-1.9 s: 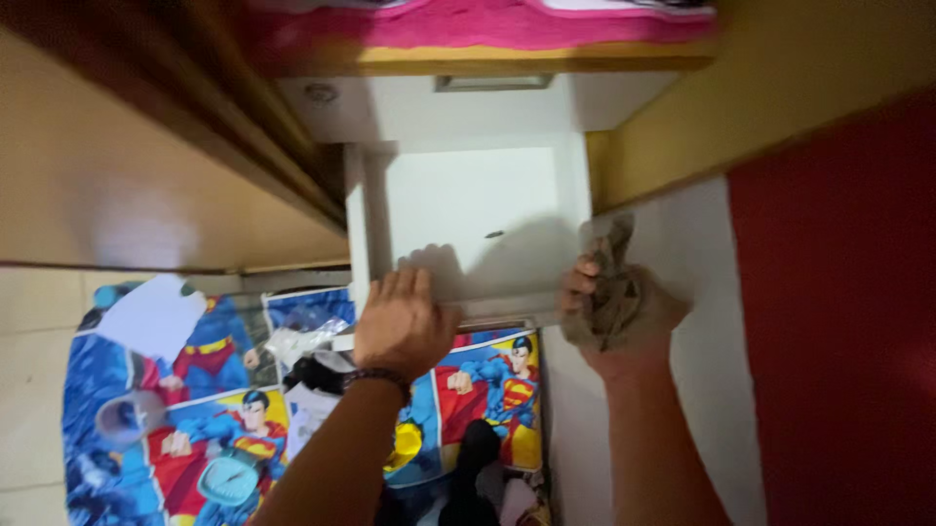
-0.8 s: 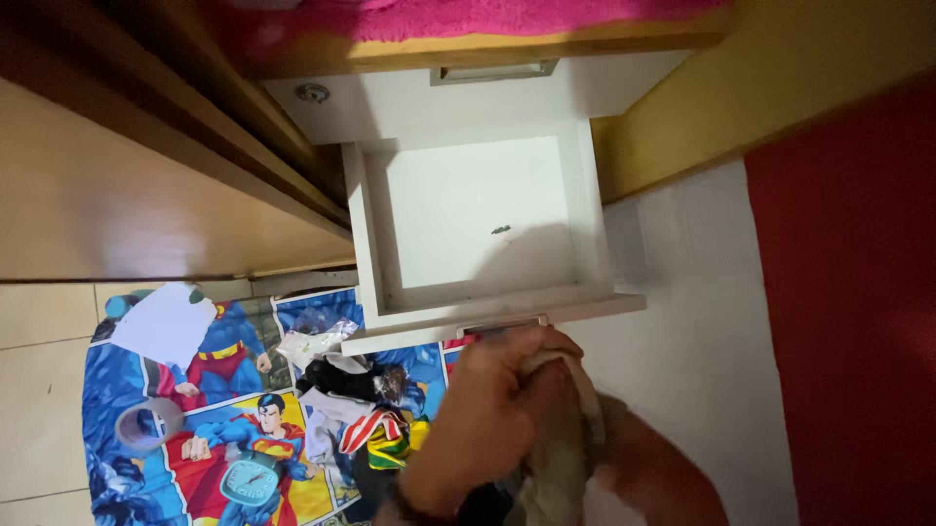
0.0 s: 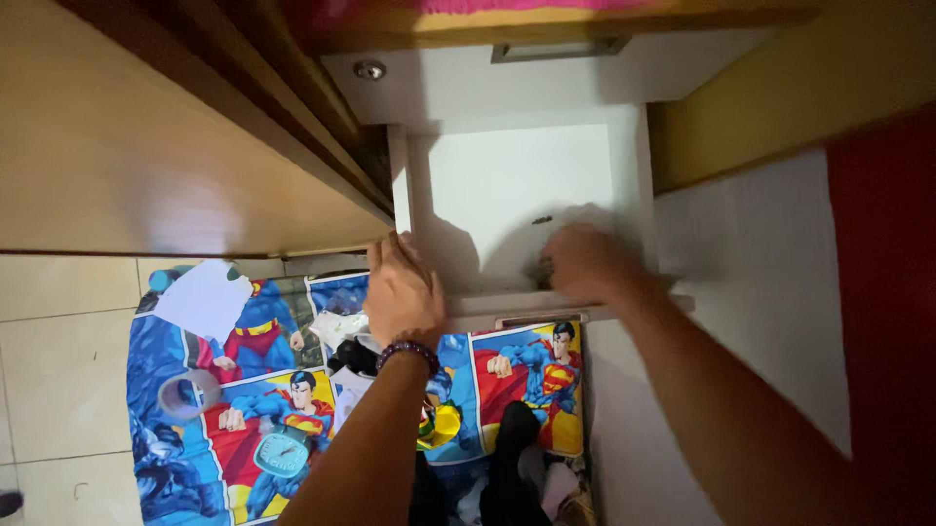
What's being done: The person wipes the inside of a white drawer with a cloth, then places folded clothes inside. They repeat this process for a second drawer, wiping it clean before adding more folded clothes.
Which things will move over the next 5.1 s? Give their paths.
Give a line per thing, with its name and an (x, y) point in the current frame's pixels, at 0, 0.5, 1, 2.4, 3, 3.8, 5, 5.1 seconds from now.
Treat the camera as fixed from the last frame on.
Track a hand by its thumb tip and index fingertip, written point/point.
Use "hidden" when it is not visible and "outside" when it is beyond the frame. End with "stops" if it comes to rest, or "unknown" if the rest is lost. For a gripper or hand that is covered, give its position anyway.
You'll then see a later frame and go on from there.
beige wiping cloth: (547, 267) (442, 240) hidden (594, 147) (592, 203) (444, 172) (451, 196) (452, 203)
left hand: (425, 260)/(394, 236) (399, 242)/(405, 241) (411, 247)/(404, 244) (436, 280)/(410, 253) (420, 254)/(402, 250) (419, 260)/(409, 260) (425, 272)/(399, 255) (420, 263)/(400, 256)
right hand: (570, 268)/(572, 264) (450, 248)/(451, 238) (434, 283)/(444, 275) (592, 204)/(597, 162) (563, 248)/(572, 251) (459, 231)/(435, 208) (461, 249)/(451, 240) (465, 254)/(454, 250)

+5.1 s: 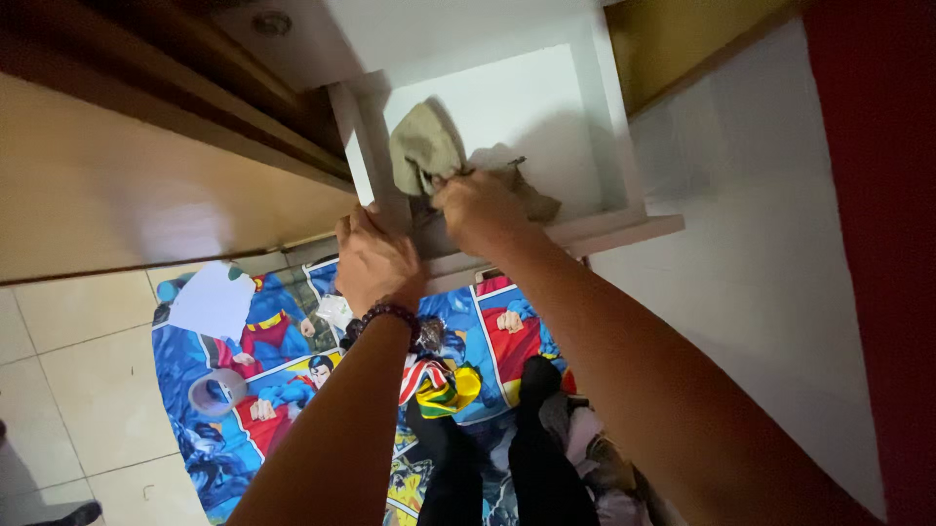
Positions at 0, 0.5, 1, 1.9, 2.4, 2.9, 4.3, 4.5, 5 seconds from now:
beige wiping cloth: (434, 153) (464, 108) (448, 136) (467, 396) (491, 390) (504, 397) (382, 344) stops
left hand: (395, 222)/(374, 215) (404, 230)/(368, 214) (406, 242)/(372, 221) (391, 228)/(357, 215) (393, 240)/(358, 222) (367, 232)/(351, 215) (335, 414)/(330, 399) (342, 416)/(343, 419) (332, 398)/(337, 391)
right hand: (451, 211)/(439, 207) (501, 137)/(482, 116) (468, 175)/(453, 166) (540, 378)/(507, 341) (535, 385)/(522, 371) (551, 336)/(540, 350) (377, 365)/(380, 352) (344, 381)/(335, 351) (332, 403)/(313, 396)

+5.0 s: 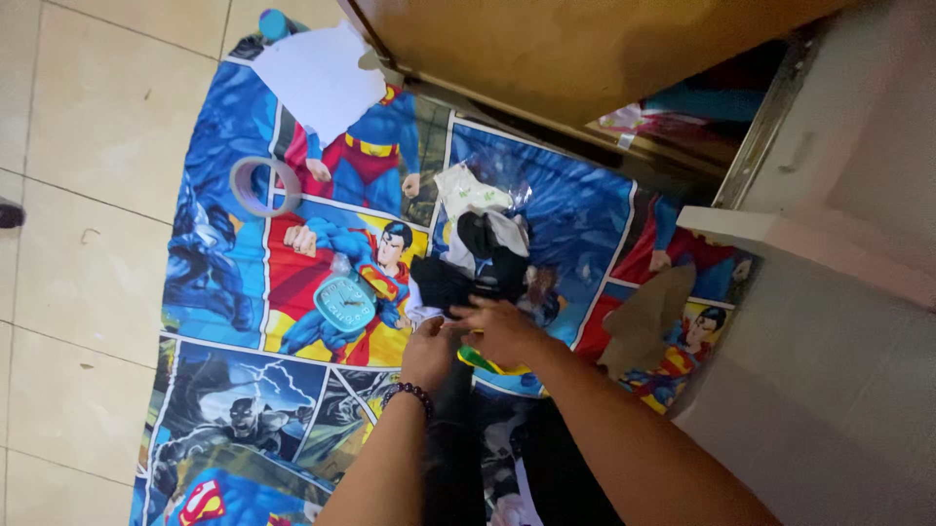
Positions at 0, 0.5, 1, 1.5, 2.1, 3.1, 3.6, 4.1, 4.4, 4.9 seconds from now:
white cloth with pink trim: hidden hidden hidden hidden hidden outside outside outside (732, 482) outside
left hand: (447, 329)/(442, 323) (417, 346)/(410, 334) (411, 347)/(412, 333) (420, 337)/(427, 320) (491, 308)/(469, 290) (501, 335)/(488, 325) (497, 336)/(484, 326) (540, 432)/(541, 423) outside/(755, 477) outside/(906, 455)
right hand: (467, 338)/(448, 323) (566, 292)/(587, 255) (523, 307)/(519, 273) (604, 385)/(598, 365) outside/(554, 525) outside outside/(562, 525) outside (740, 510)/(726, 495) outside

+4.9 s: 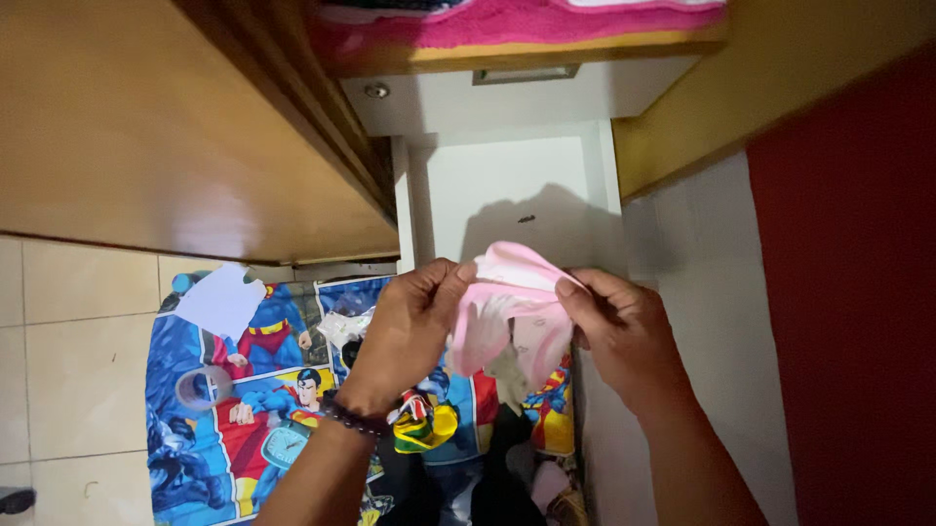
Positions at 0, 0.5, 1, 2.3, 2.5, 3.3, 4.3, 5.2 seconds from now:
white cloth with pink trim: (512, 304) (503, 253) (552, 196) (495, 172) (497, 183) (498, 191) (489, 164) (483, 172)
left hand: (473, 274)/(475, 293) (497, 298)/(487, 251) (365, 163)/(390, 172) (459, 228)/(456, 228) (470, 226)/(454, 206) (479, 226)/(462, 200) (504, 233)/(437, 130) (493, 232)/(436, 125)
right hand: (564, 286)/(551, 289) (548, 263)/(512, 266) (637, 156)/(614, 141) (537, 225)/(528, 201) (550, 236)/(539, 219) (529, 234)/(542, 241) (470, 183)/(533, 109) (505, 166)/(537, 99)

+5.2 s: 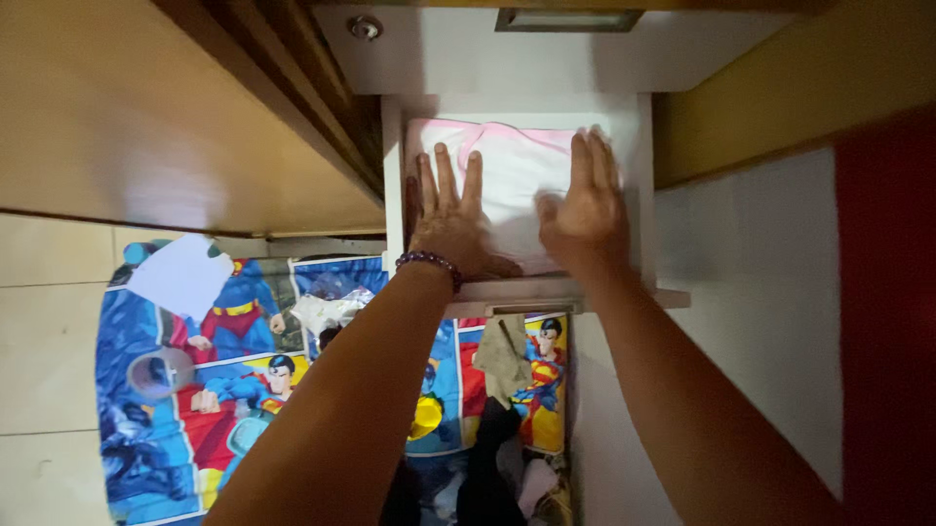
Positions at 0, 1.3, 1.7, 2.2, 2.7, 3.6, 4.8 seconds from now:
white cloth with pink trim: (509, 190) (515, 163) stops
bunch of gray and black socks: hidden (355, 324) (328, 328) (305, 305) (478, 115) (453, 125) (453, 125)
bunch of socks with plastic-wrapped item: hidden (354, 332) (354, 332) (354, 332) (354, 332) (354, 332) (366, 359)
left hand: (524, 266)/(471, 147) (360, 340)/(334, 308) (311, 336)/(303, 320) (321, 318)/(328, 294) (473, 153)/(467, 101) (395, 211)/(389, 167) (360, 333)/(351, 326)
right hand: (542, 196)/(585, 129) (541, 187)/(561, 168) (545, 173)/(564, 154) (542, 171)/(571, 150) (546, 158)/(576, 132) (544, 182)/(567, 162) (551, 193)/(559, 174)

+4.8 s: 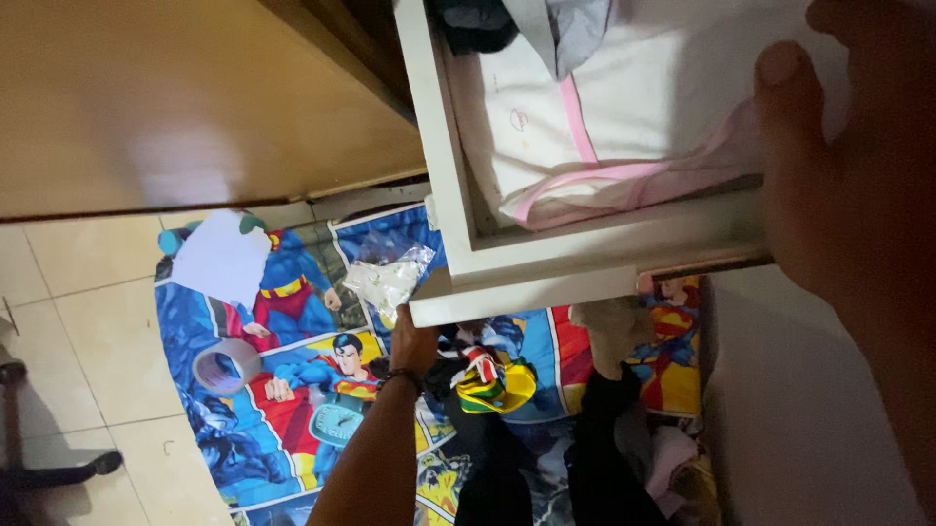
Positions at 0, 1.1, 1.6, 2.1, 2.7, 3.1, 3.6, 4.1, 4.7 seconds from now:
bunch of socks with plastic-wrapped item: (443, 343) (415, 451) (664, 45) (617, 96) (587, 109) stops
bunch of colorful ribbons and dark sock: (491, 380) (491, 380) (491, 380) (491, 380) (491, 380) (491, 380) (484, 398) (459, 384) outside
left hand: (432, 317)/(421, 307) (345, 511)/(359, 382) (804, 52)/outside (671, 71)/outside (661, 166)/(649, 31) (482, 407)/(421, 353) (469, 405)/(454, 359) (449, 385)/(424, 376) outside
right hand: (800, 114)/(818, 62) (816, 73)/outside outside outside (895, 48)/outside (821, 77)/(864, 26) unknown

